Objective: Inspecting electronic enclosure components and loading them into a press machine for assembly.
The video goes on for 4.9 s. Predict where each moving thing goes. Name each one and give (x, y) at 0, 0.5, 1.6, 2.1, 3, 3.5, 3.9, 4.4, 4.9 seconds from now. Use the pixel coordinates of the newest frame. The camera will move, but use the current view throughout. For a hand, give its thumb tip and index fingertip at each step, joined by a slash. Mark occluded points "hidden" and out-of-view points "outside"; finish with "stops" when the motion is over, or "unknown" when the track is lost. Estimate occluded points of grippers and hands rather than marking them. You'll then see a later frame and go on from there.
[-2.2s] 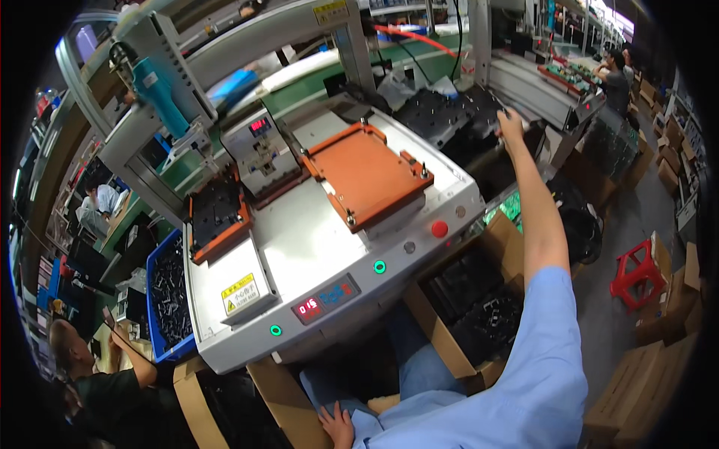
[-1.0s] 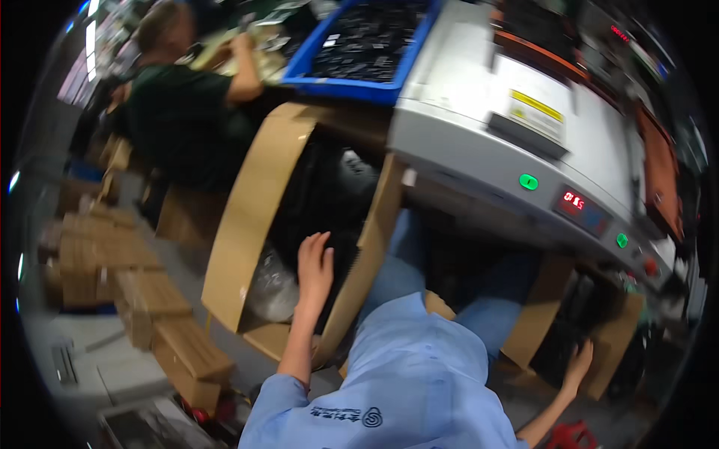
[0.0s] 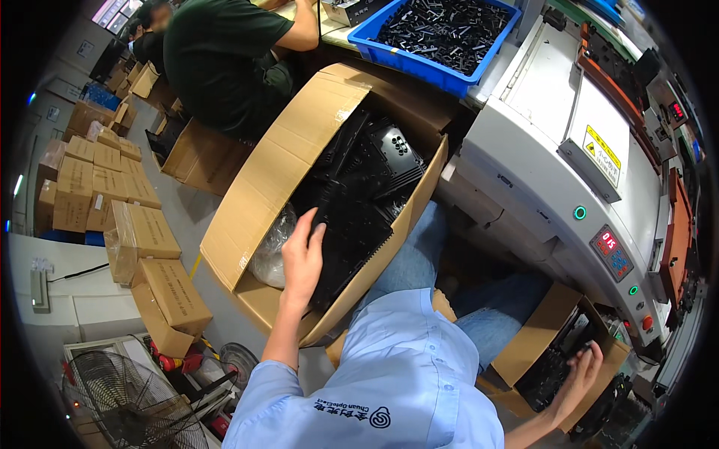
black ribbed enclosure panel: (346, 245) (364, 245) (417, 284) (419, 283) (464, 284) (380, 107) (420, 27) (442, 40) (442, 40)
small button strip: hidden (485, 291) (466, 272) (462, 280) (501, 282) hidden hidden hidden hidden
left hand: (320, 227)/(317, 209) (394, 234)/(438, 239) (474, 290)/(485, 261) (468, 298)/(484, 275) (449, 291)/(451, 258) (349, 117)/(349, 96) (417, 28)/(407, 18) (426, 71)/(421, 50) (370, 260)/(363, 227)
right hand: (587, 353)/(590, 342) (488, 301)/(488, 277) (469, 280)/(471, 274) (467, 284)/(473, 278) (493, 286)/(498, 283) (474, 295)/(471, 287) (463, 313)/(462, 308) (471, 305)/(468, 301) (466, 301)/(463, 297)

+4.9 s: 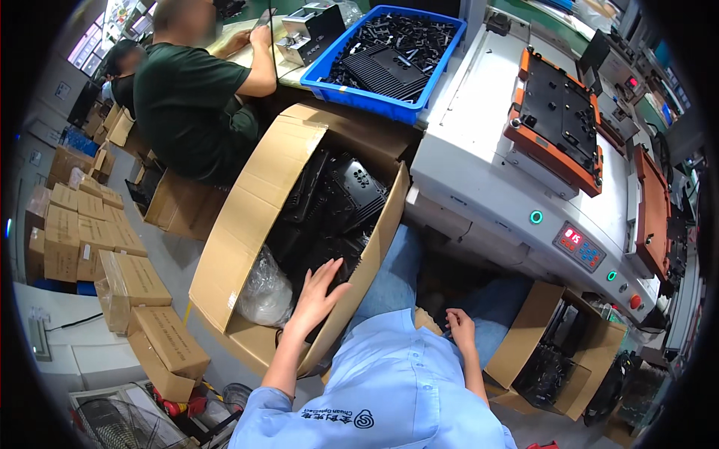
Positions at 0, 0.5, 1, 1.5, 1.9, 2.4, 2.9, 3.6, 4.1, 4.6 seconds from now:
black ribbed enclosure panel: (331, 264) (320, 251) (415, 283) (461, 295) (463, 289) (464, 289) (465, 299) (453, 306) (450, 303) (465, 308)
smooth dark cover plate: hidden hidden hidden hidden hidden hidden hidden (566, 322) (554, 312) (522, 326)
small button strip: hidden hidden (552, 369) (586, 352) (506, 288) (506, 287) (499, 305) (479, 312) (480, 308) (496, 314)
left hand: (348, 288)/(337, 259) (313, 274)/(310, 249) (393, 279)/(400, 254) (446, 304)/(449, 282) (455, 316)/(455, 283) (453, 315)/(454, 281) (447, 319)/(454, 291) (437, 299)/(442, 281) (435, 302)/(440, 283) (453, 305)/(457, 289)
right hand: (451, 313)/(448, 310) (507, 337)/(504, 335) (549, 378)/(554, 375) (582, 364)/(586, 358) (504, 305)/(515, 294) (501, 305)/(513, 294) (501, 306)/(514, 288) (564, 312)/(576, 312) (557, 314)/(568, 314) (533, 331)/(547, 313)

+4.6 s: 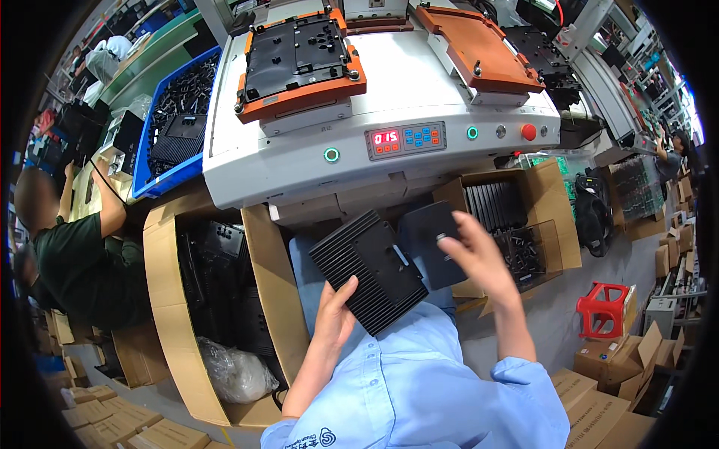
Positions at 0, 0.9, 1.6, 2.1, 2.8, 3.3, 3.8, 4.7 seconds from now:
black ribbed enclosure panel: (368, 272) (360, 280) (464, 125) (499, 41) (478, 52) (477, 55) (480, 54) (455, 18)
smooth dark cover plate: (434, 245) (381, 273) hidden hidden hidden hidden hidden hidden
left hand: (351, 278)/(350, 261) (330, 267)/(343, 259) (321, 271)/(348, 269) (273, 282)/(259, 267) (278, 280)/(266, 266) (280, 281)/(268, 270) (280, 280)/(271, 270) (276, 283)/(263, 266)
right hand: (446, 241)/(449, 215) (392, 297)/(380, 256) (525, 125)/(510, 120) (521, 20)/(529, 38) (501, 43)/(506, 54) (477, 18)/(493, 25) (486, 13)/(496, 31) (533, 93)/(539, 80)

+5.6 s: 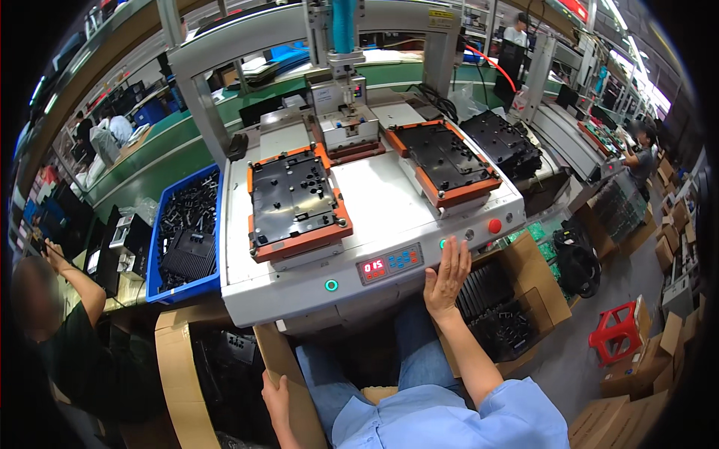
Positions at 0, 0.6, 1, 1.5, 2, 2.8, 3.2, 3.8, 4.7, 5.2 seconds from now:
black ribbed enclosure panel: hidden hidden hidden hidden hidden hidden hidden (207, 366) (238, 355) (237, 357)
large cardboard box flap: (180, 387) (180, 387) (180, 387) (180, 387) (180, 387) (183, 425) (178, 421) (183, 418) (188, 413) (188, 413)
left hand: (283, 378)/(269, 367) (286, 376)/(274, 368) (286, 376)/(272, 369) (279, 367)/(278, 360) (262, 376)/(263, 373) (220, 400)/(205, 395) (205, 402)/(185, 398) (225, 385)/(200, 376) (300, 380)/(271, 363) (276, 375)/(255, 361)
right hand: (428, 270)/(448, 242) (430, 270)/(451, 243) (428, 267)/(448, 243) (440, 263)/(457, 237) (440, 260)/(457, 234) unknown

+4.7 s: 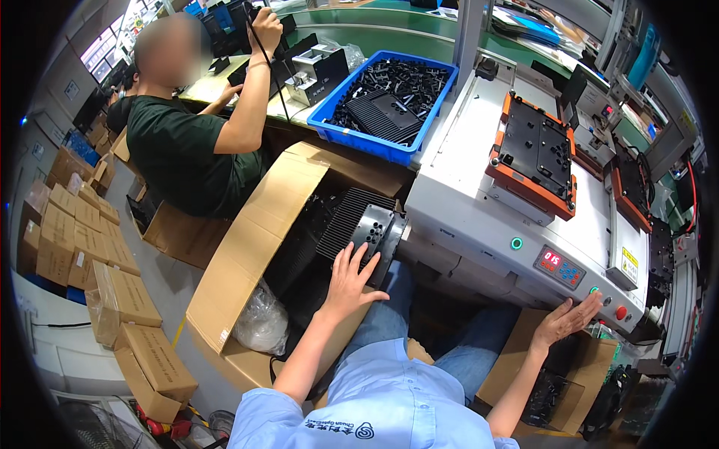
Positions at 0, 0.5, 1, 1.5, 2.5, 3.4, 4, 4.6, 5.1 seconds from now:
black ribbed enclosure panel: (355, 227) (352, 228) (354, 227) (327, 214) (435, 332) (404, 280) (413, 288) (422, 298) (427, 299)
black ribbed enclosure panel: (385, 245) (385, 243) (382, 247) (362, 247) (358, 256) stops
small button strip: hidden hidden hidden hidden hidden (552, 391) (542, 351) (447, 315) (464, 298)
left hand: (385, 289)/(378, 257) (370, 269)/(365, 243) (346, 267)/(357, 243) (303, 227)/(299, 218) (410, 293)/(417, 294) (421, 303)/(433, 317) (428, 311)/(435, 330) (426, 310)/(426, 339) (426, 304)/(436, 343)

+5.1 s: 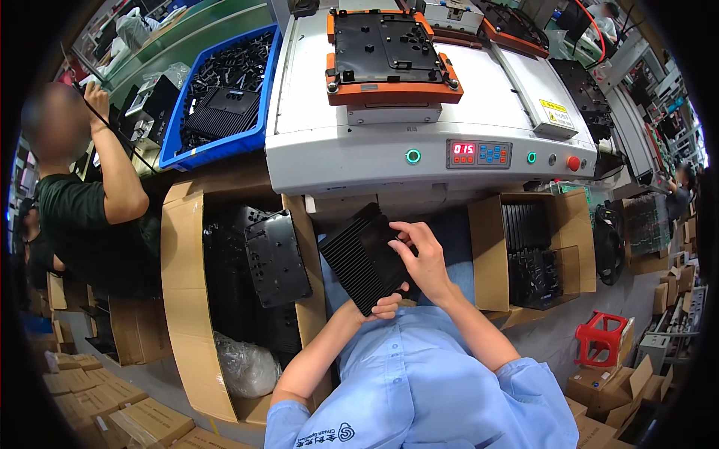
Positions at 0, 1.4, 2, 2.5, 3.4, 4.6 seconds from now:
black ribbed enclosure panel: (366, 257) (400, 245) (244, 251) (207, 109) (221, 103) (221, 103)
black ribbed enclosure panel: (276, 258) (276, 258) (276, 258) (276, 258) (276, 253) (400, 269)
small button strip: (399, 238) hidden (270, 212) hidden hidden hidden
left hand: (370, 260)/(404, 291) (383, 260)/(396, 265) (258, 273)/(248, 261) (209, 116)/(209, 114) (304, 305)/(284, 274) (368, 289)/(367, 263)
right hand: (396, 244)/(397, 225) (425, 238)/(427, 231) (411, 261)/(406, 253) (418, 287)/(415, 284) (431, 272)/(427, 268) (553, 252)/(556, 244)

